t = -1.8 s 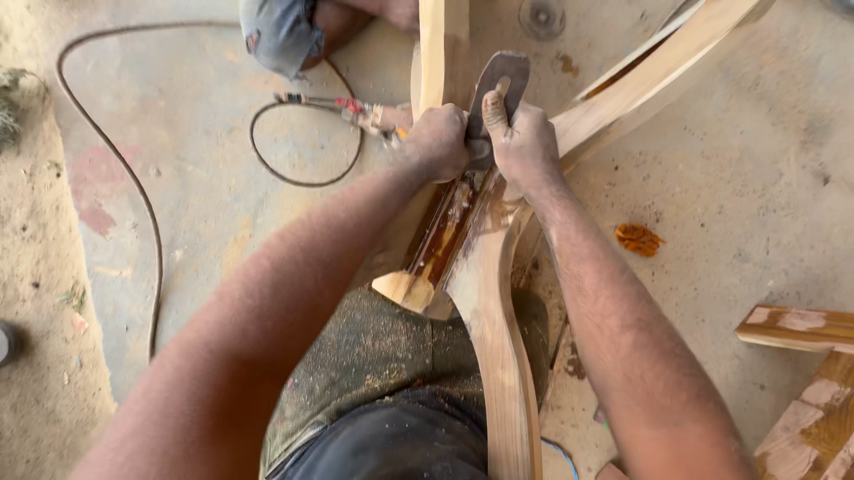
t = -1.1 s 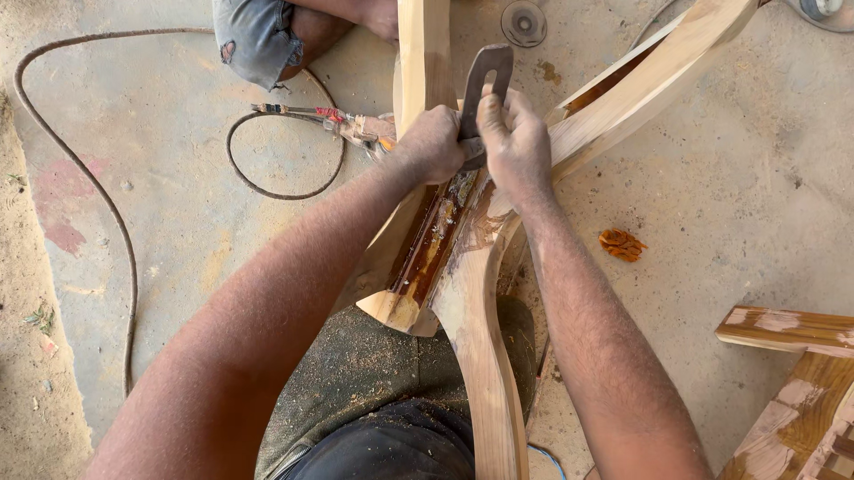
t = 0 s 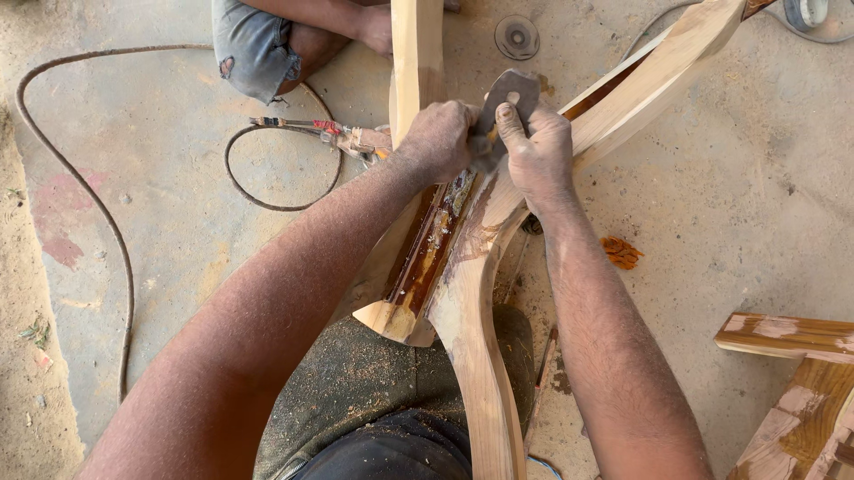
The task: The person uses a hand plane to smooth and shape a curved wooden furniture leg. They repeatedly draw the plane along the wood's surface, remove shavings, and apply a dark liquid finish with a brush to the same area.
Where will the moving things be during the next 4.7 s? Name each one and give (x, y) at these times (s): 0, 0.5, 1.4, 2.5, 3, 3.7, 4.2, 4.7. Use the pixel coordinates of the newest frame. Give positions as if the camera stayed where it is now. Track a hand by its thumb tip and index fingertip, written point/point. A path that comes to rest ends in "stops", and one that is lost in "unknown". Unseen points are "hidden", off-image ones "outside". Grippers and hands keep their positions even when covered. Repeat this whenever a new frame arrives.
flat slotted metal plane blade: (499, 117) (501, 116) (492, 124) (477, 136) (479, 163) (414, 323) (424, 329) (467, 216)
left hand: (494, 150)/(483, 140) (486, 140)/(471, 136) (461, 159)/(453, 153) (453, 151)/(450, 155) (445, 181)/(443, 180) (405, 295)/(417, 280) (415, 287)/(422, 286) (447, 215)/(460, 219)
right hand: (506, 106)/(497, 122) (488, 118)/(483, 110) (476, 135)/(484, 161) (467, 130)/(464, 131) (456, 173)/(449, 162) (417, 289)/(417, 259) (407, 286)/(410, 272) (468, 216)/(459, 189)

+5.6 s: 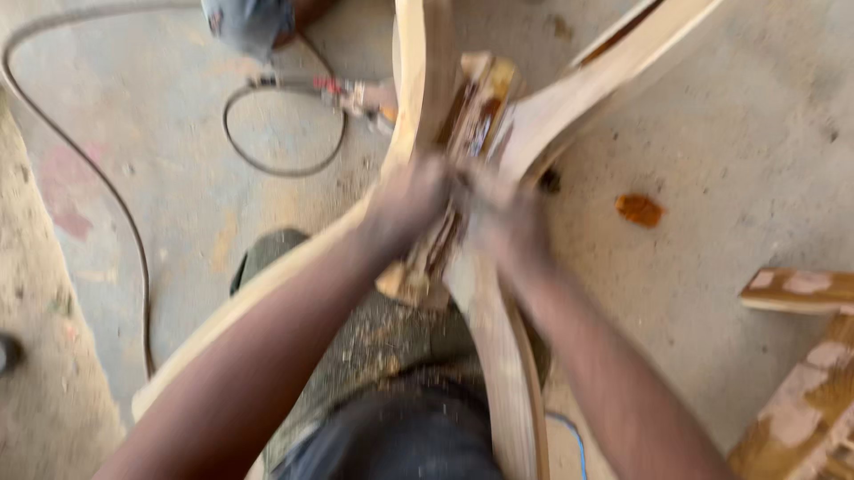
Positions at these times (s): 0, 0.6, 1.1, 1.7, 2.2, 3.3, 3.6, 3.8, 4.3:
flat slotted metal plane blade: (466, 191) (445, 206) (494, 117) (523, 73) (483, 178) (472, 174) (486, 128) (455, 221) (446, 284)
left hand: (437, 205)/(445, 206) (423, 209)/(430, 199) (464, 133)/(463, 133) (501, 92)/(494, 88) (471, 177)/(469, 174) (441, 184)/(442, 181) (463, 137)/(475, 132) (437, 205)/(441, 204) (437, 241)/(446, 234)
right hand: (450, 202)/(442, 174) (426, 209)/(424, 192) (488, 130)/(478, 106) (524, 64)/(520, 66) (507, 158)/(496, 185) (478, 156)/(471, 168) (500, 131)/(486, 136) (476, 188)/(470, 211) (454, 252)/(455, 249)

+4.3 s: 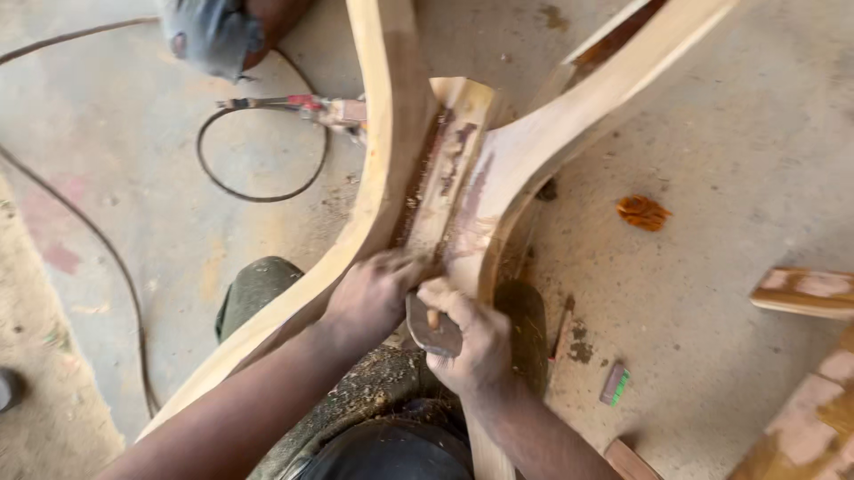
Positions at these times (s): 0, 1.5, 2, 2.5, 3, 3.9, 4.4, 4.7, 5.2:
flat slotted metal plane blade: (431, 317) (440, 262) (414, 326) (482, 129) (485, 91) (440, 267) (430, 237) (458, 194) (416, 317)
left hand: (423, 266)/(433, 259) (433, 261)/(441, 246) (412, 288)/(430, 276) (463, 152)/(448, 156) (469, 114)/(465, 99) (425, 235)/(432, 227) (409, 212)/(424, 192) (422, 183)/(431, 179) (389, 286)/(410, 281)
right hand: (434, 290)/(436, 286) (438, 286)/(443, 285) (410, 320)/(412, 309) (473, 144)/(486, 155) (480, 88)/(490, 95) (443, 239)/(447, 244) (434, 218)/(431, 224) (457, 198)/(452, 194) (428, 304)/(423, 302)

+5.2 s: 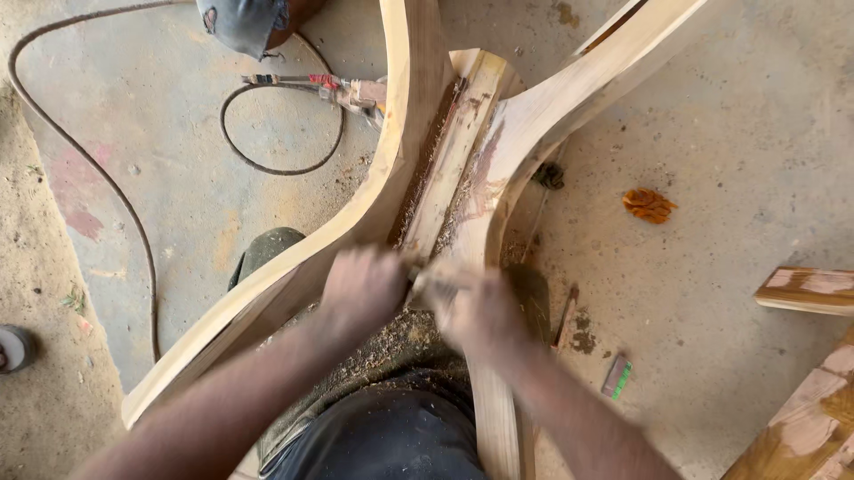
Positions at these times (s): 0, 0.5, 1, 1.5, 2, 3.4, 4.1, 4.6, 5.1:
flat slotted metal plane blade: (422, 288) (402, 317) (404, 326) (490, 87) (446, 196) (441, 209) (500, 124) (476, 177) (475, 161)
left hand: (397, 260)/(417, 258) (389, 289)/(405, 272) (386, 292)/(409, 272) (480, 79)/(492, 71) (424, 198)/(430, 179) (401, 200)/(410, 194) (450, 86)/(443, 85) (436, 155)/(423, 135) (437, 114)/(432, 108)
right hand: (435, 271)/(430, 270) (402, 298)/(410, 294) (412, 297)/(418, 295) (483, 73)/(492, 77) (451, 193)/(451, 190) (435, 211)/(436, 201) (490, 134)/(489, 114) (510, 211)/(478, 184) (477, 178)/(473, 161)

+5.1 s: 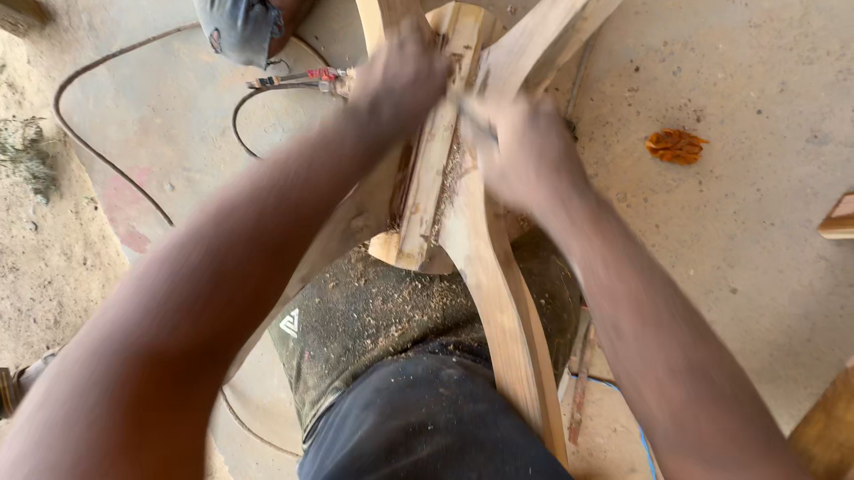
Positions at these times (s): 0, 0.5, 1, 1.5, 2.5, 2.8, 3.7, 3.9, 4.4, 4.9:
flat slotted metal plane blade: (472, 117) (464, 139) (457, 112) (426, 254) (438, 8) (452, 56) (483, 204) (467, 289) (473, 279) (427, 115)
left hand: (429, 79)/(424, 74) (432, 111)/(424, 99) (416, 96)/(425, 79) (401, 241)/(393, 234) (479, 68)/(464, 86) (464, 73)/(466, 77) (454, 189)/(445, 181) (436, 267)/(436, 247) (441, 258)/(431, 248) (462, 169)/(462, 174)
right hand: (473, 131)/(468, 115) (492, 166)/(469, 138) (477, 137)/(458, 119) (468, 277)/(436, 266) (458, 20)/outside (468, 74)/(464, 59) (475, 191)/(466, 178) (456, 277)/(452, 259) (466, 264)/(474, 251) (472, 147)/(472, 153)

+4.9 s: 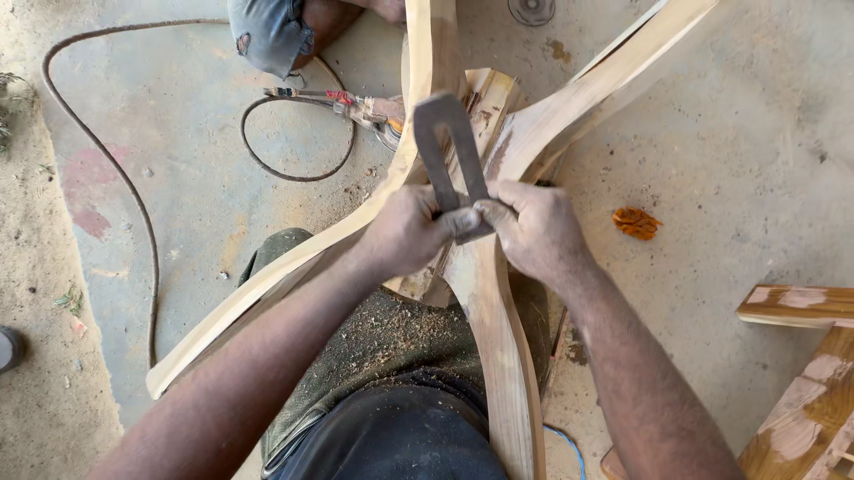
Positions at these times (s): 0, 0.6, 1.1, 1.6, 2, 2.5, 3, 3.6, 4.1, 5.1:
flat slotted metal plane blade: (452, 167) (503, 118) hidden hidden hidden (438, 247) (415, 236) (463, 130) (443, 172) hidden
left hand: (480, 222)/(475, 224) (485, 116)/(473, 116) (483, 130)/(467, 127) (417, 279)/(405, 270) (483, 166)/(472, 161) (446, 272)/(464, 255) (419, 277)/(427, 223) (431, 146)/(418, 142) (402, 195)/(396, 181) (406, 221)/(403, 197)
right hand: (486, 202)/(484, 206) (515, 111)/(512, 107) (509, 132)/(520, 137) (470, 265)/(470, 270) (492, 140)/(499, 166) (456, 249)/(470, 250) (437, 212)/(446, 218) (460, 140)/(464, 138) (449, 168)/(453, 169) (466, 181)/(463, 183)

